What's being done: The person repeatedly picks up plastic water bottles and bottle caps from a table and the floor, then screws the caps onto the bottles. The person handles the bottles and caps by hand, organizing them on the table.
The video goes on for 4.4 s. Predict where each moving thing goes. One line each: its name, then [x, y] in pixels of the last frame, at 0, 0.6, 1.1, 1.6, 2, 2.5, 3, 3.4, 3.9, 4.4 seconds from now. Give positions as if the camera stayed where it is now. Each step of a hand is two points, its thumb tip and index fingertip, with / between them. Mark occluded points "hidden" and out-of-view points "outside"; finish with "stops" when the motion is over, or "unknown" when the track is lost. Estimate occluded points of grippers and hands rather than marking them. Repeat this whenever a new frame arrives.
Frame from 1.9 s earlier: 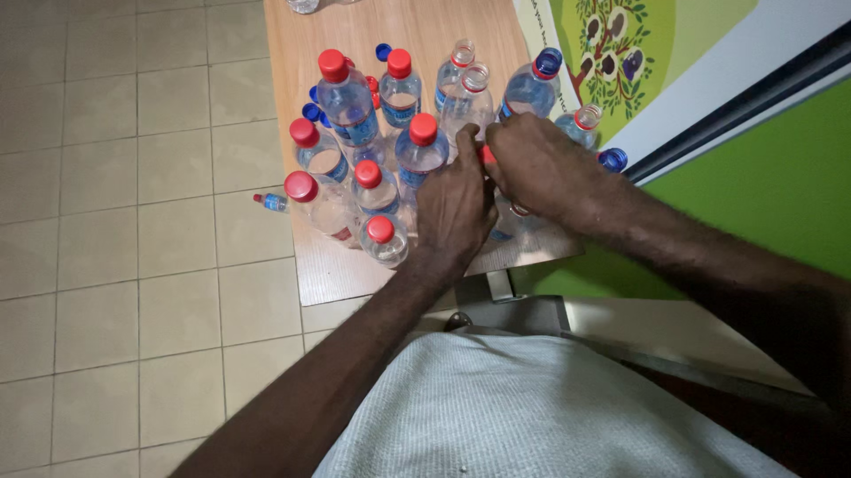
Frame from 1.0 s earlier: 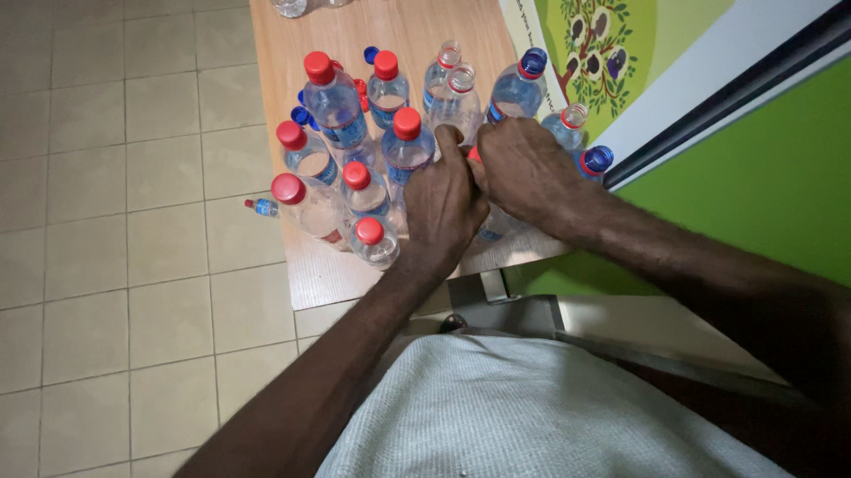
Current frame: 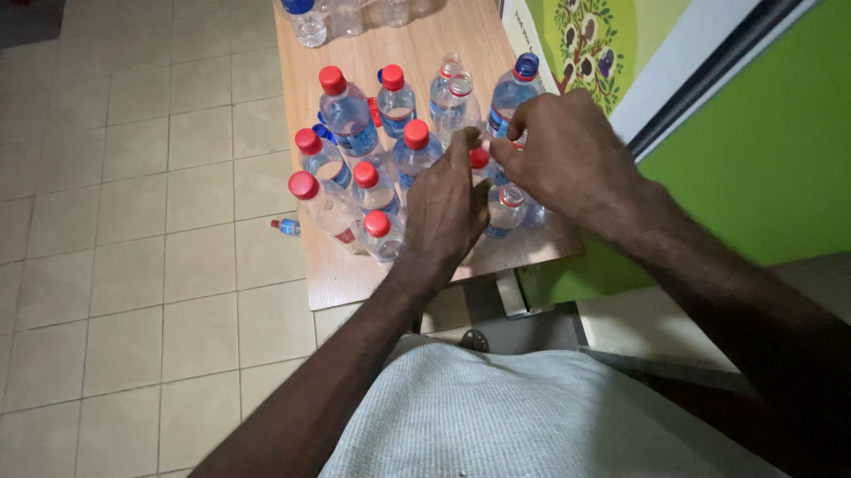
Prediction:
clear red-capped bottle: [477, 179] [467, 196] [467, 196] hidden hidden hidden hidden hidden hidden hidden
left hand: [485, 187]/[473, 133] [338, 159]/[344, 138] outside outside outside outside [55, 155]/[107, 170] [89, 117]/[132, 142] [144, 107]/[163, 131] [188, 86]/[194, 100]
right hand: [493, 149]/[515, 131] [480, 169]/[455, 177] [293, 303]/[285, 310] [102, 409]/[109, 416] [34, 330]/[41, 344] [103, 171]/[107, 187] [166, 178]/[176, 191] [169, 141]/[173, 151] [210, 128]/[218, 135] [269, 127]/[279, 136]

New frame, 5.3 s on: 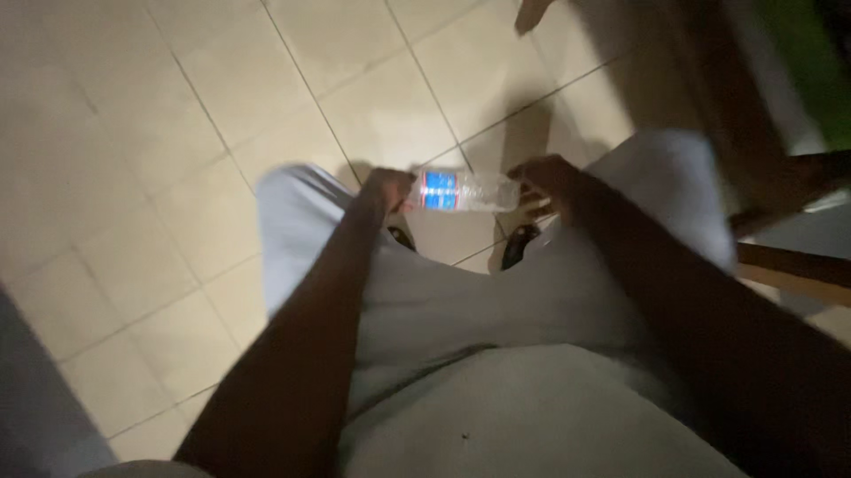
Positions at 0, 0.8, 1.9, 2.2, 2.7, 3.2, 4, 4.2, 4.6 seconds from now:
small red-capped bottle with blue label: [459, 191] [555, 239] [759, 177] [783, 188] [815, 183] outside outside stops
left hand: [415, 178]/[413, 190] [642, 281]/[611, 259] outside outside outside outside outside outside [841, 200]/outside
right hand: [511, 174]/[509, 181] [669, 360]/[684, 312] [813, 301]/[791, 286] [812, 302]/[785, 288] [847, 321]/[822, 304] [819, 332]/[798, 315] [816, 342]/[792, 320] [818, 338]/[788, 316] [801, 327]/[771, 307]

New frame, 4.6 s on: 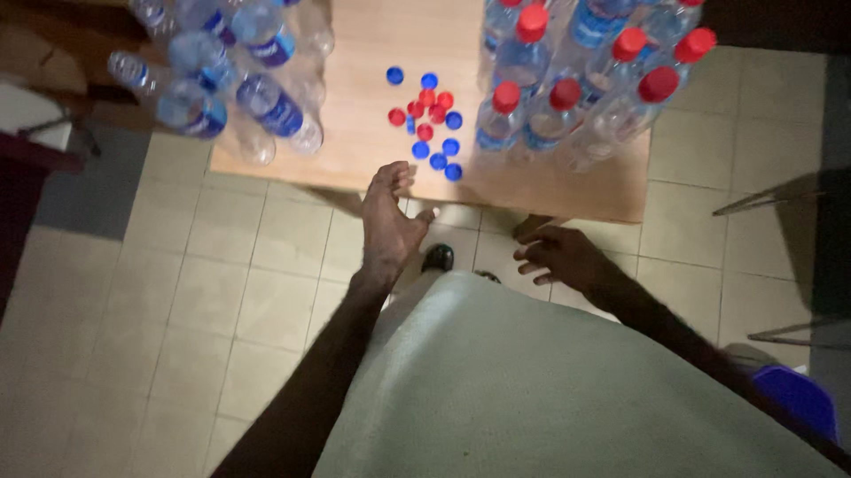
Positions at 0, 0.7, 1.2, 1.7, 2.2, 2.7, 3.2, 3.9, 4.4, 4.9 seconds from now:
red bottle cap: [427, 97] [427, 97] [427, 97] [398, 85] [380, 59] [459, 24] [491, 11] [534, 0] outside outside
left hand: [436, 212]/[405, 167] [373, 169]/[369, 149] [393, 89]/[398, 75] [398, 91]/[401, 82] [385, 58]/[385, 44] [424, 12]/[443, 36] outside outside outside outside
right hand: [526, 249]/[520, 244] [483, 238]/[482, 233] [479, 207]/[480, 202] [499, 212]/[499, 210] [525, 221]/[528, 213] [478, 43]/outside [483, 27]/outside [524, 14]/outside outside outside

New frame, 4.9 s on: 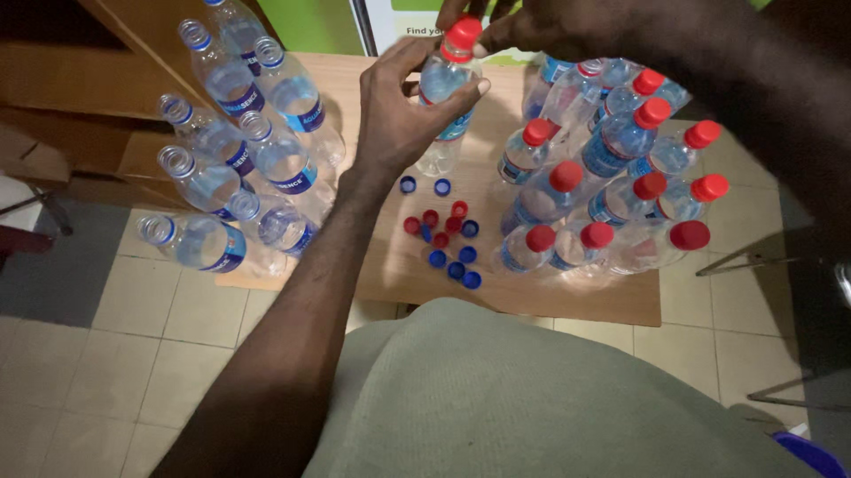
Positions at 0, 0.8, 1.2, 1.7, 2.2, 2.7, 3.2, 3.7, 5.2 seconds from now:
small clear bottle with red neck ring: [447, 104] [445, 110] [449, 125] [463, 151] [466, 138] [458, 90] [479, 50] [506, 37] [504, 54]
tall blue-tinted bottle: [548, 82] [548, 82] [548, 82] [548, 82] [548, 82] [548, 82] [548, 82] [548, 82] outside
red bottle cap: [464, 33] [477, 48] [487, 61] [486, 106] [506, 98] [469, 35] [474, 8] outside hidden
left hand: [481, 89]/[460, 45] [488, 108]/[465, 58] [485, 135]/[477, 93] [495, 172]/[487, 121] [497, 169]/[502, 117] [489, 99]/[454, 40] [490, 60]/[479, 10] [511, 48]/[507, 4] [562, 6]/outside
right hand: [478, 40]/[464, 17] [473, 66]/[484, 32] [467, 84]/[506, 66] [460, 111]/[510, 129] [478, 98]/[504, 108] [479, 132]/[500, 172] [493, 180]/[498, 190] [518, 161]/[517, 183] [519, 190]/[513, 206]

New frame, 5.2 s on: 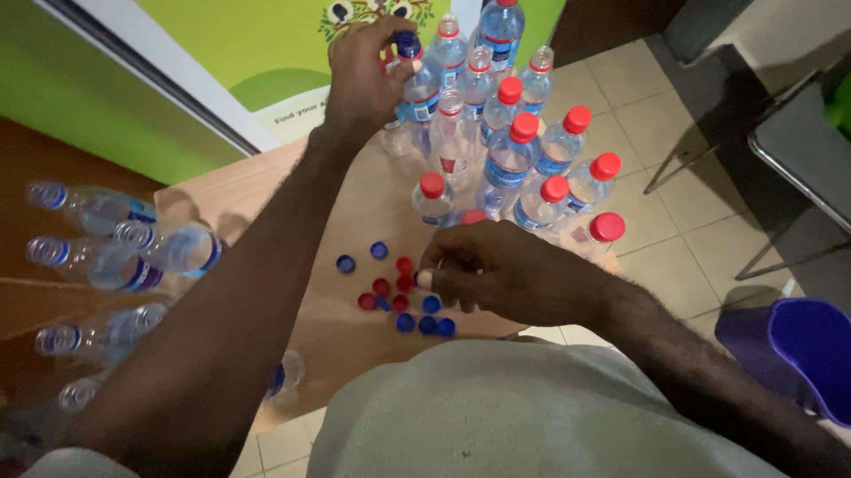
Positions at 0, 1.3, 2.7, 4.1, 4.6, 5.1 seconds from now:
tall blue-tinted bottle: [418, 96] [229, 246] [191, 276] [211, 291] [302, 292] [309, 284]
red bottle cap: [367, 301] [367, 301] [367, 301] [326, 206] [332, 213] [349, 210]
left hand: [419, 69]/[408, 32] [269, 174]/[228, 137] [250, 198]/[220, 167] [223, 206]/[245, 194] [388, 250]/[349, 207] [384, 249]/[352, 205]
right hand: [425, 277]/[430, 285] [351, 328]/[342, 310] [372, 296]/[357, 285] [343, 212]/[351, 209] [357, 212]/[322, 199] [336, 201]/[373, 205]

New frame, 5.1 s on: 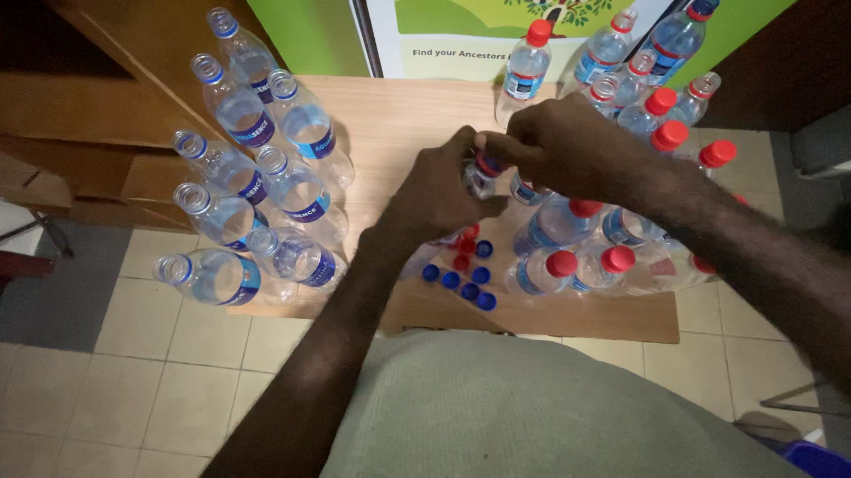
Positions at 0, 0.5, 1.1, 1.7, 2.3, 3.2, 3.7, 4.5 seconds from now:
tall blue-tinted bottle: [455, 206] [417, 180] [416, 182] [415, 178] [416, 183] [461, 208] [474, 209] [486, 168]
red bottle cap: [492, 157] [459, 205] [475, 229] hidden hidden [480, 223] stops
red bottle cap: [459, 241] [459, 241] [459, 241] [459, 241] [462, 241] [495, 145] [515, 158] [537, 116]
left hand: [507, 206]/[489, 154] [459, 180]/[431, 143] [461, 155]/[434, 126] [458, 151]/[432, 129] [464, 155]/[437, 138] [502, 205]/[503, 161] [513, 218]/[516, 169] [524, 189]/[515, 128]
right hand: [488, 142]/[511, 161] [461, 182]/[459, 199] [475, 234]/[477, 233] [473, 234]/[474, 230] [467, 260]/[471, 244] [505, 159]/[490, 140] [528, 180]/[515, 152] [533, 136]/[537, 118]

